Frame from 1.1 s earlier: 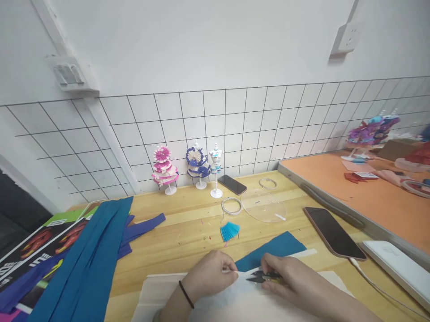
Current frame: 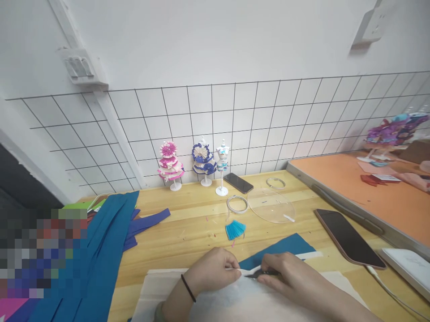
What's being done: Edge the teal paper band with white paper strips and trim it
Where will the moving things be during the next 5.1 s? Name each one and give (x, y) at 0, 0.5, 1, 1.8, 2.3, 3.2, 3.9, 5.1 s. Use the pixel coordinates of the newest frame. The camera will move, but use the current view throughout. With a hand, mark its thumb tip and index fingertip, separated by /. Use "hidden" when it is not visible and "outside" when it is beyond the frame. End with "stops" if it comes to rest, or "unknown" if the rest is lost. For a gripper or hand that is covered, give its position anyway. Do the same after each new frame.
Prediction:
yellow-handled thread snips: (259, 274) (260, 273) (256, 274) (255, 273) (251, 272) (250, 270) (248, 270) (242, 266)
left hand: (238, 274)/(239, 280) (234, 279)/(238, 280) (235, 280)/(237, 281) (230, 279)/(230, 280) (231, 278)/(230, 279) (216, 273)/(217, 271) (220, 267)/(221, 273) (216, 270)/(219, 272)
right hand: (261, 275)/(271, 283) (262, 273)/(271, 282) (256, 275)/(262, 280) (256, 276)/(261, 279) (251, 275)/(255, 277) (251, 272)/(255, 277) (249, 272)/(253, 276) (242, 267)/(246, 273)

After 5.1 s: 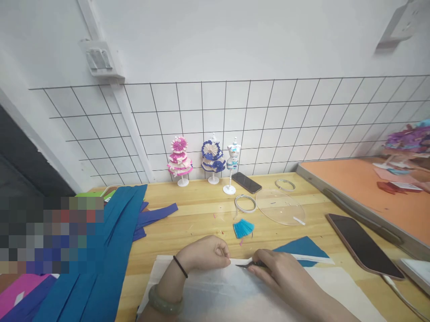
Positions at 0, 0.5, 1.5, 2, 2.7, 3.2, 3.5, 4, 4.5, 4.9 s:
left hand: (226, 266)/(229, 268) (240, 265)/(238, 266) (237, 266)/(240, 269) (235, 266)/(240, 270) (231, 263)/(233, 269) (231, 263)/(236, 270) (233, 264)/(235, 268) (227, 262)/(229, 271) (224, 261)/(228, 266) (225, 262)/(229, 265)
right hand: (253, 265)/(256, 271) (253, 267)/(256, 271) (254, 269)/(258, 277) (255, 269)/(259, 277) (253, 269)/(257, 274) (249, 269)/(255, 276) (248, 266)/(255, 275) (250, 266)/(257, 276) (247, 267)/(254, 274) (243, 267)/(248, 273)

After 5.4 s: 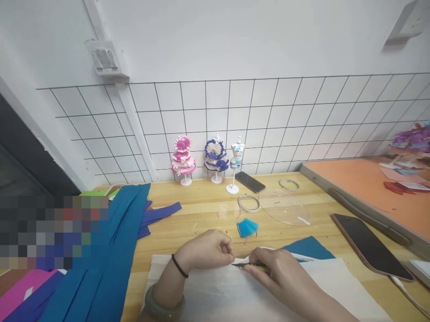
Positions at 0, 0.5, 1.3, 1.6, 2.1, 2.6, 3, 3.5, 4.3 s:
yellow-handled thread snips: (249, 265) (248, 266) (247, 267) (245, 264) (243, 266) (244, 265) (245, 264) (272, 273) (275, 259)
large white paper sheet: (258, 294) (259, 296) (260, 296) (259, 296) (259, 297) (258, 296) (258, 296) (260, 295) (295, 308)
left hand: (230, 259)/(233, 263) (233, 262)/(236, 265) (224, 262)/(228, 265) (222, 260)/(226, 264) (223, 261)/(227, 264) (222, 261)/(226, 264) (222, 262)/(226, 265) (220, 260)/(224, 261) (216, 279)/(216, 273)
right hand: (249, 264)/(255, 273) (246, 266)/(252, 273) (246, 267)/(252, 272) (245, 264)/(250, 271) (242, 265)/(248, 271) (243, 265)/(250, 270) (243, 264)/(250, 273) (267, 281)/(271, 277) (271, 268)/(273, 276)

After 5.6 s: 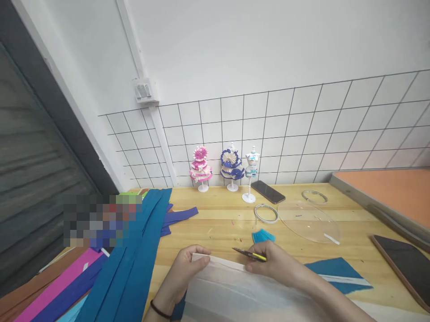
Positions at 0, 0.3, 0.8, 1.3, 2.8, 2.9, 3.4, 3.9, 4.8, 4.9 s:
yellow-handled thread snips: (252, 255) (245, 254) (258, 251) hidden (259, 282) (254, 282) (247, 279) (245, 281) stops
large white paper sheet: (262, 299) (258, 297) (263, 298) hidden (280, 312) (280, 312) (275, 310) (273, 311) stops
left hand: (211, 257)/(208, 255) (210, 256)/(209, 249) (208, 252)/(205, 258) (198, 277)/(199, 267) (228, 278)/(235, 285) (227, 279)/(236, 278) (221, 282)/(234, 264) (219, 282)/(231, 264) (218, 283)/(231, 269) (218, 283)/(231, 269)
right hand: (249, 268)/(252, 269) (243, 267)/(252, 269) (261, 267)/(259, 267) unknown

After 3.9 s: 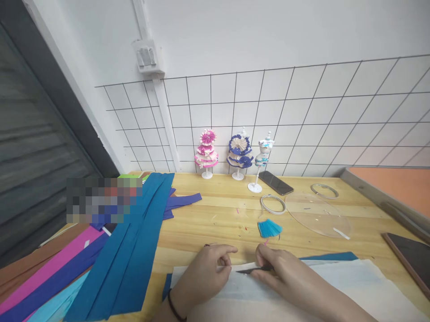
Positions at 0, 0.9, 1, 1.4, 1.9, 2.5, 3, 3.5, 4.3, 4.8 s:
yellow-handled thread snips: (253, 270) (253, 270) (252, 272) (248, 273) (247, 273) (247, 274) (247, 274) (246, 273) (239, 273) (236, 274)
right hand: (258, 270)/(265, 272) (256, 270)/(266, 273) (256, 271)/(265, 273) (251, 273)/(260, 274) (249, 273)/(257, 273) (250, 272)/(259, 273) (251, 272)/(261, 275) (250, 274)/(259, 275) (239, 277)/(250, 279) (237, 276)/(246, 279)

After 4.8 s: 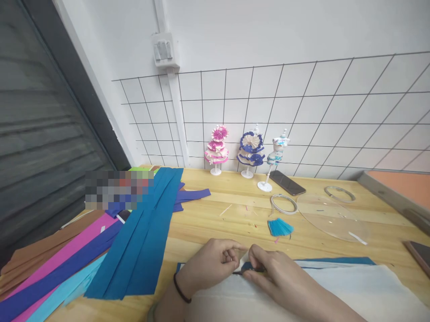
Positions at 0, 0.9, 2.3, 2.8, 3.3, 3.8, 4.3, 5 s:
yellow-handled thread snips: (248, 267) (247, 266) (240, 267) (237, 266) (236, 266) (244, 266) (238, 266) (242, 265)
large white paper sheet: (290, 301) (288, 301) (285, 298) (283, 298) (283, 298) (281, 298) (280, 298) (283, 298)
left hand: (236, 265)/(249, 250) (229, 263)/(237, 249) (227, 261)/(235, 248) (227, 261)/(234, 247) (226, 260)/(232, 245) (225, 264)/(231, 248) (225, 265)/(232, 247) (221, 258)/(228, 242)
right hand: (249, 270)/(258, 273) (251, 269)/(262, 274) (242, 268)/(251, 272) (236, 266)/(245, 272) (237, 264)/(245, 271) (248, 265)/(258, 271) (241, 266)/(249, 269) (246, 263)/(255, 269)

